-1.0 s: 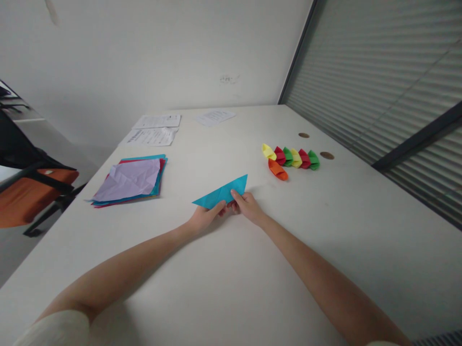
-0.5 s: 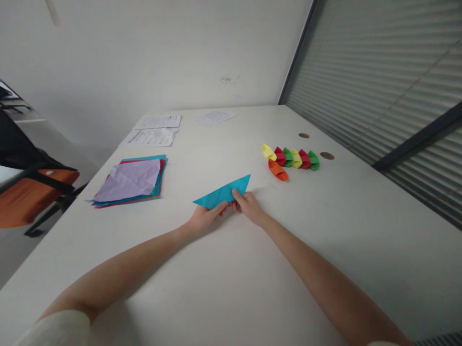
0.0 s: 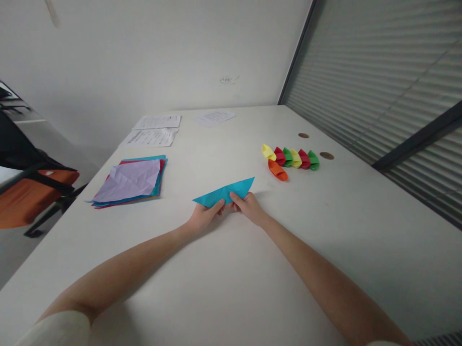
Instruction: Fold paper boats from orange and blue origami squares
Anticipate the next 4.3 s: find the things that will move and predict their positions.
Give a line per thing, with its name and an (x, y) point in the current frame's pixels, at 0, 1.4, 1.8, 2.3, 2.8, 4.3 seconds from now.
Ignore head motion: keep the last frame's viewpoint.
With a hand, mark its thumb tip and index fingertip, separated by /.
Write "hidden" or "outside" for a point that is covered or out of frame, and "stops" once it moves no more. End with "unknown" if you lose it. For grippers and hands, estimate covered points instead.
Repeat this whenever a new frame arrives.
blue origami paper: (224, 195) (226, 193) (225, 191) (229, 187) (229, 193) (221, 193)
left hand: (225, 200)/(221, 210) (223, 200)/(221, 207) (223, 198)/(221, 206) (217, 194)/(212, 198) (220, 203)/(215, 191) (212, 202)/(221, 202)
right hand: (229, 194)/(234, 208) (232, 190)/(232, 206) (230, 192)/(231, 206) (235, 188)/(235, 200) (229, 194)/(231, 202) (229, 196)/(226, 191)

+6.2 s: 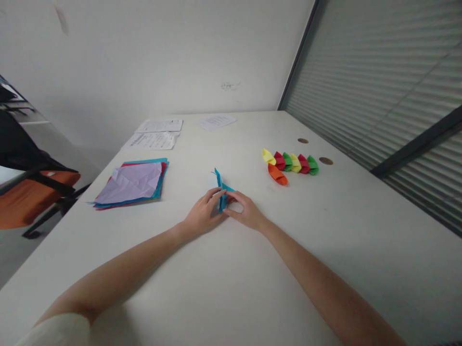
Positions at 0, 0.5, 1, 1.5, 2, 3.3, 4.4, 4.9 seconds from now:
left hand: (225, 212)/(227, 191) (225, 211)/(227, 191) (223, 208)/(225, 189) (217, 208)/(220, 197) (223, 214)/(225, 209) (217, 207)/(215, 192) (222, 205)/(221, 200) (222, 201)/(207, 190)
right hand: (224, 210)/(222, 194) (223, 211)/(221, 196) (227, 202)/(224, 192) (229, 200)/(228, 197) (233, 201)/(227, 188) (227, 205)/(217, 195) (233, 200)/(229, 195) (226, 203)/(223, 203)

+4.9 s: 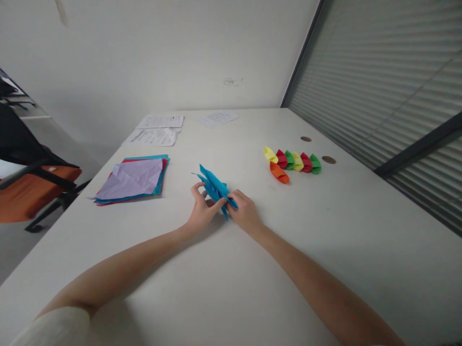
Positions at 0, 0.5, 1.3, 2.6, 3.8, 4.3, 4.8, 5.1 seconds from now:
blue origami paper: (218, 190) (223, 188) (223, 189) (215, 192) (216, 192) (210, 189) stops
left hand: (223, 199)/(208, 188) (223, 198)/(195, 177) (219, 194)/(213, 182) (220, 194)/(219, 193) (218, 193)/(220, 193) (215, 189)/(215, 190) (217, 191)/(217, 192) (215, 189)/(213, 190)
right hand: (227, 201)/(224, 201) (227, 200)/(227, 203) (227, 200)/(225, 199) (231, 197)/(229, 196) (230, 200)/(226, 199) (219, 208)/(221, 204) (221, 205)/(221, 205) (222, 203)/(222, 205)

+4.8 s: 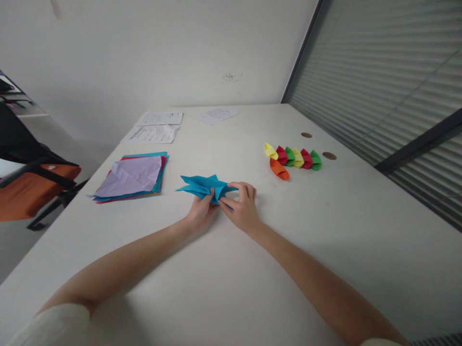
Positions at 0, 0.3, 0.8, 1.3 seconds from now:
right hand: (220, 202)/(220, 202) (221, 200)/(222, 202) (219, 201)/(222, 203) (231, 189)/(234, 187)

